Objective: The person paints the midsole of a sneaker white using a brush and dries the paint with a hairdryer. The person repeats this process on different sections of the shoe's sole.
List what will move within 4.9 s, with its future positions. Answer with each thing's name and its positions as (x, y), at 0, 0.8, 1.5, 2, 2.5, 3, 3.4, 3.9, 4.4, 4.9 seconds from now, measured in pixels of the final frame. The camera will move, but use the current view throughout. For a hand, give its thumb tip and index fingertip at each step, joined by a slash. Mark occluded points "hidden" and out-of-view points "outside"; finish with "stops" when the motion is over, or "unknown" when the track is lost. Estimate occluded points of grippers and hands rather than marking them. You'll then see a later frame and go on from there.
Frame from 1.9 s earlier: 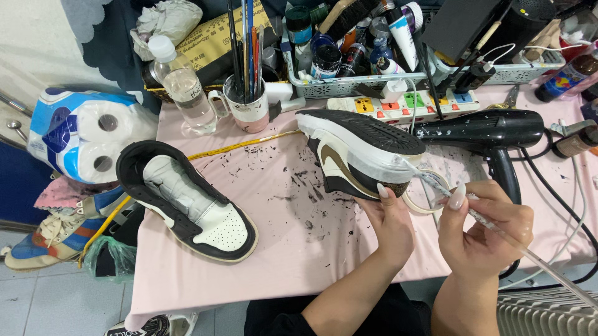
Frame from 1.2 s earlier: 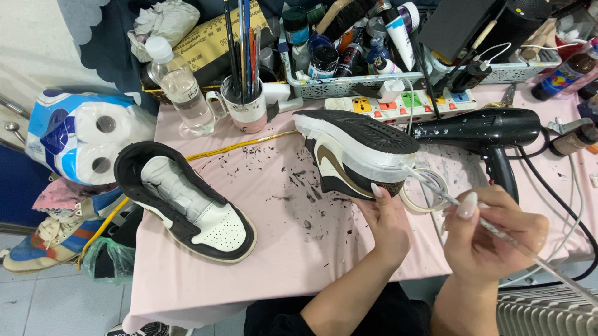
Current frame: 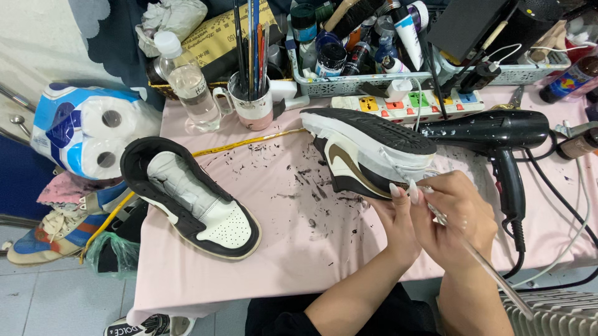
black and white sneaker with brown swoosh and taped midsole: (366, 152) (339, 192) (332, 196) stops
clear-handled paintbrush: (463, 243) (568, 240) (491, 223) (461, 219) (468, 218) (459, 222) (468, 218) (485, 217) (464, 219) (461, 223)
left hand: (397, 190)/(366, 171) (423, 206)/(418, 189) (415, 204)/(411, 197) (414, 205)/(410, 195) (416, 206)/(411, 194) (416, 207)/(410, 195) (418, 206)/(412, 195) (418, 204)/(412, 194) (418, 206)/(417, 198) (417, 206)/(412, 194)
right hand: (411, 187)/(431, 192) (574, 243)/(577, 237) (469, 205)/(503, 205) (433, 200)/(461, 198) (441, 197)/(470, 197) (428, 202)/(456, 201) (436, 197)/(466, 198) (457, 194)/(488, 193) (433, 200)/(461, 201) (427, 201)/(456, 202)

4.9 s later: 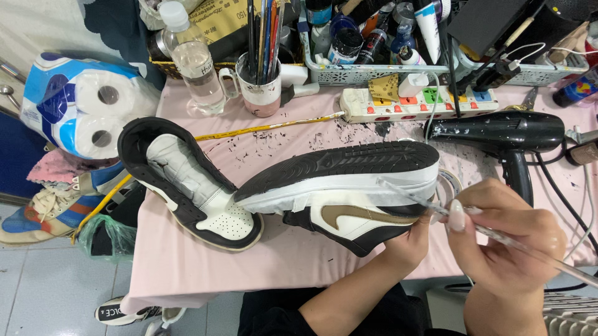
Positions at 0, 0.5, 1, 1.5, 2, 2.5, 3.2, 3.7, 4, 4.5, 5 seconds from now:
clear-handled paintbrush: (491, 233) (497, 235) (520, 235) (516, 237) (512, 237) (547, 163) (535, 246) (551, 248) (521, 174) (479, 146) (544, 240)
left hand: (431, 209)/(426, 196) (431, 210)/(427, 198) (433, 209)/(430, 197) (433, 210)/(428, 198) (434, 211)/(428, 199) (431, 212)/(427, 197) (427, 212)/(421, 200) (425, 214)/(416, 198) (424, 219)/(418, 199) (426, 218)/(421, 202) (432, 215)/(427, 202)
right hand: (452, 207)/(486, 211) (461, 210)/(495, 211) (489, 206)/(525, 208) (483, 210)/(522, 213) (481, 208)/(520, 211) (542, 162)/(558, 165) (504, 212)/(538, 217) (520, 220)/(549, 226) (484, 164)/(495, 165) (446, 145)/(454, 147) (575, 239)/(567, 240)

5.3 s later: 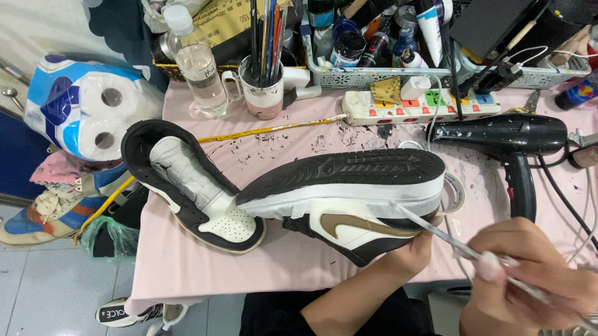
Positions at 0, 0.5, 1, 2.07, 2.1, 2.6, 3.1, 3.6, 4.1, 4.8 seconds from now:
black and white sneaker with brown swoosh and taped midsole: (345, 201) (347, 200) (346, 200) (346, 200) (346, 200) (347, 200) (346, 200) (346, 201) (344, 204) (365, 169)
clear-handled paintbrush: (500, 272) (480, 261) (485, 261) (498, 252) (500, 253) (502, 263) (516, 258) (493, 269) (565, 254) outside
left hand: (437, 219)/(433, 203) (438, 222)/(435, 209) (436, 220)/(435, 208) (438, 219)/(432, 201) (438, 219)/(432, 201) (436, 220)/(435, 204) (439, 219)/(436, 205) (437, 222)/(436, 206) (438, 222)/(433, 207) (393, 218)/(368, 175)
right hand: (477, 238)/(491, 249) (441, 233)/(465, 240) (450, 229)/(480, 232) (472, 222)/(504, 227) (474, 223)/(502, 228) (483, 229)/(511, 244) (489, 225)/(501, 240) (463, 238)/(499, 244) (587, 255)/(553, 253) outside

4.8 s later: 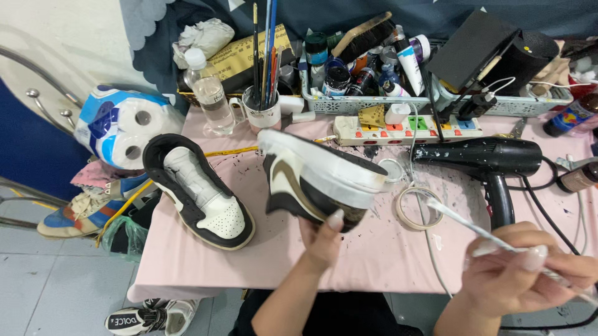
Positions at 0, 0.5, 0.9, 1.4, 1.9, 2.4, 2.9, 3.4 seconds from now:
black and white sneaker with brown swoosh and taped midsole: (318, 177) (325, 153) (323, 153) (325, 148) (323, 149) (317, 148) stops
clear-handled paintbrush: (520, 255) (460, 265) (447, 253) (443, 173) (436, 174) (422, 248) (419, 248) (405, 224)
left hand: (340, 218)/(322, 183) (335, 193)/(323, 154) (329, 177)/(318, 144) (339, 181)/(329, 151) (333, 185)/(323, 155) (328, 182)/(319, 154) stops
right hand: (536, 243)/(546, 251) (426, 223)/(446, 233) (412, 217)/(431, 223) (412, 165)/(418, 171) (408, 163)/(414, 172) (399, 215)/(412, 221) (391, 211)/(404, 219) (376, 191)/(389, 198)

